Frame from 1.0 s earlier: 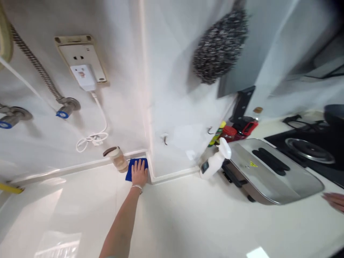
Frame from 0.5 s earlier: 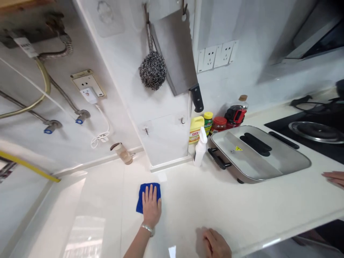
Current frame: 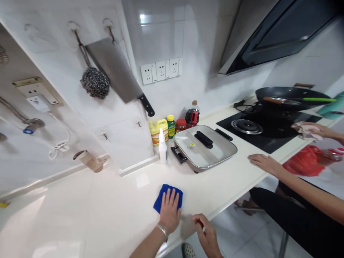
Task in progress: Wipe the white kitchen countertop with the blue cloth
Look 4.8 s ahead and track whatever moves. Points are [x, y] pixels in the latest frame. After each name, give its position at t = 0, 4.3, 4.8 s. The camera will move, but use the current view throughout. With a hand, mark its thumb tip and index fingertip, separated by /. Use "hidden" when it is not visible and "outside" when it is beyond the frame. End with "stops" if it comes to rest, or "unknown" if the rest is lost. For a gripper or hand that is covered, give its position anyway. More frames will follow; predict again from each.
blue cloth: [168, 199] [193, 195] [173, 175]
left hand: [179, 210]/[179, 194] [162, 168]/[163, 168] [116, 215]/[109, 207]
right hand: [196, 222]/[193, 222] [187, 198]/[192, 185] [170, 176]/[172, 166]

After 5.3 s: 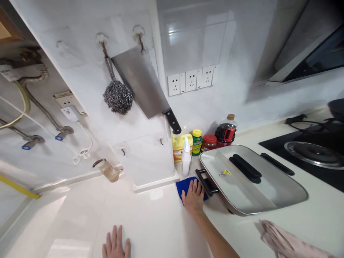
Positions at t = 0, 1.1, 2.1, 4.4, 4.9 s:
blue cloth: [191, 191] [233, 249] [151, 204] [126, 182] [126, 179]
left hand: [125, 240]/[120, 226] [127, 239]/[120, 226] [126, 243]/[121, 228] [131, 180]/[131, 173] [131, 176]/[130, 170]
right hand: [185, 191]/[192, 181] [223, 247]/[230, 228] [144, 209]/[152, 194] unknown

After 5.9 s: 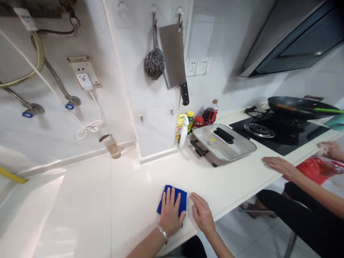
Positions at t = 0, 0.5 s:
blue cloth: [172, 203] [121, 236]
left hand: [180, 211]/[178, 193] [125, 244]/[132, 223]

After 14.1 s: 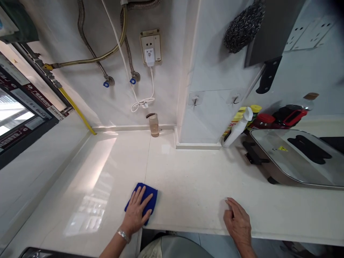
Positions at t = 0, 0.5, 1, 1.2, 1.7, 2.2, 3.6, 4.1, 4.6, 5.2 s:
blue cloth: [142, 202] [86, 204] [116, 180] [144, 169] [206, 183] [207, 183] [298, 204] [311, 199] [293, 201] [244, 171]
left hand: [147, 209]/[152, 194] [96, 199]/[91, 193] [126, 174]/[118, 170] [152, 169]/[147, 161] [214, 191]/[217, 178] [171, 169]/[169, 159] [169, 168]/[164, 160] [206, 176]/[206, 168] [228, 177]/[233, 172] [178, 168]/[170, 162]
right hand: [229, 211]/[226, 201] [229, 212]/[226, 202] [227, 208]/[225, 199] [228, 206]/[225, 197] [231, 205]/[226, 196] [205, 186]/[206, 175] [282, 202]/[296, 192] [295, 194]/[312, 189] [283, 197]/[297, 192] [236, 170]/[243, 160]

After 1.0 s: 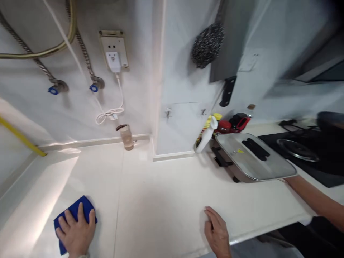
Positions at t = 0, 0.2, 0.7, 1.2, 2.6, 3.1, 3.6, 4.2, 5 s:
blue cloth: [75, 222] [118, 196] [187, 199] [188, 200] [260, 202] [266, 195] [256, 200] [218, 178] [196, 169]
left hand: [91, 210]/[80, 205] [128, 194]/[121, 184] [195, 206]/[197, 191] [150, 190]/[147, 178] [148, 189]/[141, 179] [186, 190]/[185, 181] [206, 188]/[209, 181] [158, 187]/[148, 180] [156, 188]/[147, 180]
right hand: [209, 221]/[205, 212] [209, 219]/[205, 210] [212, 219]/[206, 209] [187, 204]/[186, 191] [248, 202]/[257, 191] [256, 193]/[265, 186] [249, 197]/[257, 190] [211, 178]/[215, 167] [191, 170]/[195, 159]

